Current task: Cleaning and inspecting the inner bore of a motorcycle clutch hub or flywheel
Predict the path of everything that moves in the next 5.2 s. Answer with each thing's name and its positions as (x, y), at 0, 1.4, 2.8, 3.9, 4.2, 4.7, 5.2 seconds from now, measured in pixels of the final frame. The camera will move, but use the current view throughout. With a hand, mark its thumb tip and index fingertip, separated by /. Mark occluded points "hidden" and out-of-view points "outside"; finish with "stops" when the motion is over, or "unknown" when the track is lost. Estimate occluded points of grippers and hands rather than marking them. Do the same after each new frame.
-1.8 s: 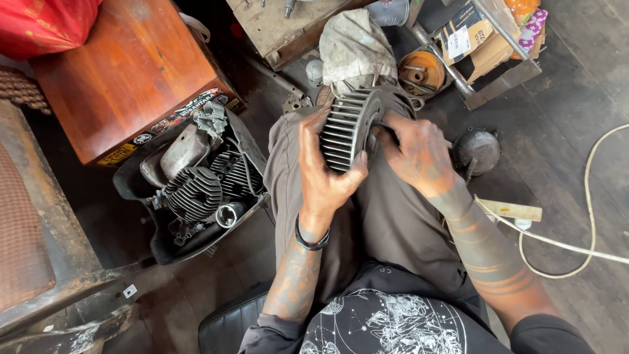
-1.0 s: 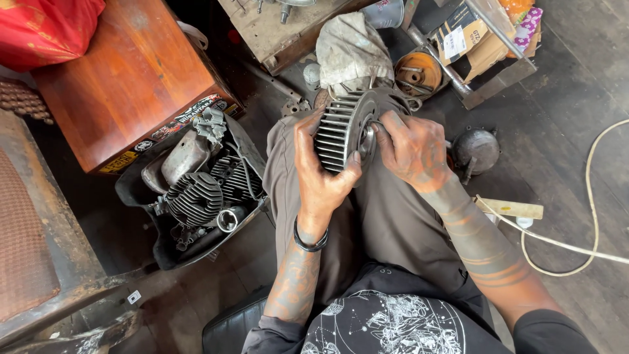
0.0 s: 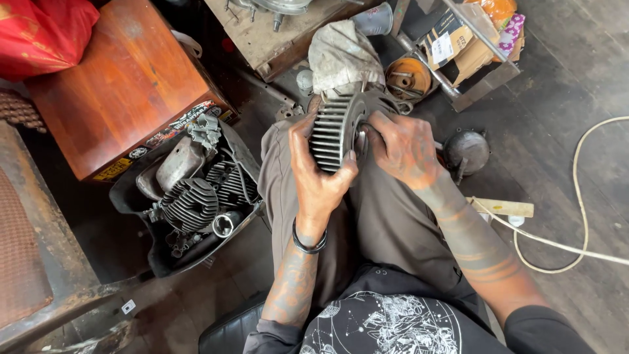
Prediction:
small dark roll of sandpaper: (365, 125) (366, 137) (370, 136) (372, 140) (364, 125) (362, 126) (369, 136)
right hand: (367, 131)/(370, 130) (366, 140)/(373, 143) (370, 140)/(377, 148) (367, 141)/(372, 150) (363, 127)/(376, 137) (363, 126)/(373, 135) (367, 140)/(386, 151)

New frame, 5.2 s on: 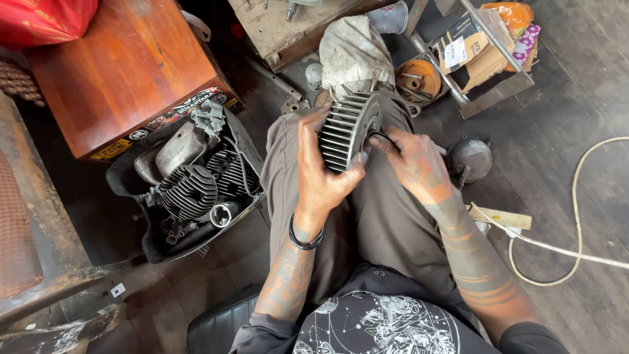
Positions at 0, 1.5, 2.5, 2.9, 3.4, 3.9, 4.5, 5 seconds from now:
finned metal flywheel: (350, 133) (351, 129) (355, 134) (357, 141) stops
small dark roll of sandpaper: (378, 136) (376, 131) (380, 132) (402, 160) (412, 174) (401, 169) (380, 150) (379, 162)
left hand: (359, 157)/(331, 117) (358, 155)/(332, 114) (364, 157)/(338, 116) (347, 141)/(331, 105) (354, 113)/(348, 91) (392, 110)/(383, 96) (366, 154)/(345, 97) (361, 161)/(335, 112)
right hand: (376, 139)/(394, 152) (372, 133)/(392, 150) (376, 132)/(394, 150) (402, 155)/(409, 183) (414, 168)/(412, 196) (398, 165)/(407, 190) (376, 151)/(397, 173) (376, 169)/(378, 159)

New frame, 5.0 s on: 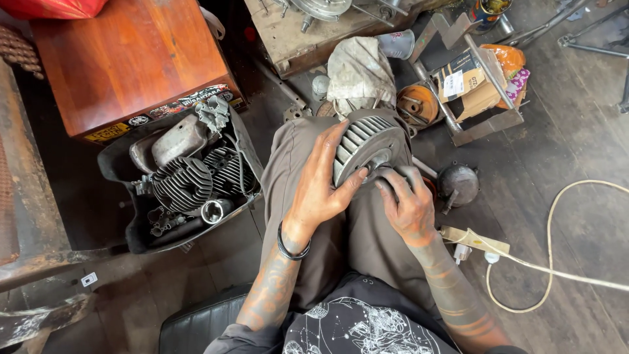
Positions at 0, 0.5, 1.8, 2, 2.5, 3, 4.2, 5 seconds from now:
right hand: (376, 181)/(379, 171) (378, 198)/(375, 182) (374, 200)/(373, 179) (371, 195)/(371, 178) (375, 188)/(371, 176) (380, 183)/(373, 179) stops

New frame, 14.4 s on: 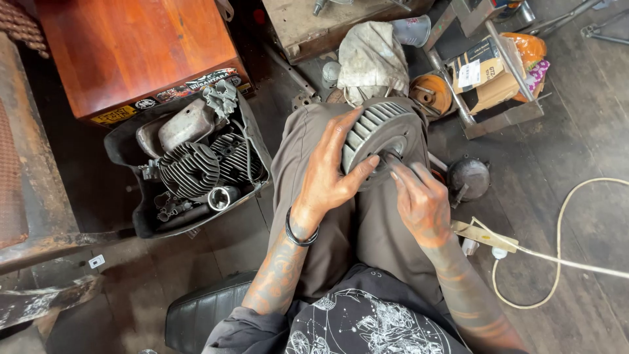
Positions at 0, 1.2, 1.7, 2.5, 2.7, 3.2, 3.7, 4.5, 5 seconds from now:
finned metal flywheel: (379, 143) (379, 144) (378, 142) (381, 149) (380, 149) (380, 151) (383, 151) (386, 174) (397, 216)
small dark roll of sandpaper: (389, 157) (389, 158) (386, 157) (384, 160) (384, 164) (385, 162) (382, 161) (391, 182) (407, 210)
left hand: (378, 157)/(361, 110) (377, 160)/(360, 111) (374, 160)/(358, 111) (374, 160)/(357, 114) (376, 162)/(358, 114) (375, 160)/(356, 113) (375, 164)/(357, 116) (388, 180)/(371, 121) (391, 215)/(381, 144)
right hand: (394, 171)/(390, 167) (393, 171)/(388, 166) (389, 170)/(383, 166) (387, 175)/(381, 170) (391, 182)/(385, 175) (388, 175)/(382, 168) (387, 182)/(380, 173) (391, 202)/(386, 192) (412, 228)/(400, 214)

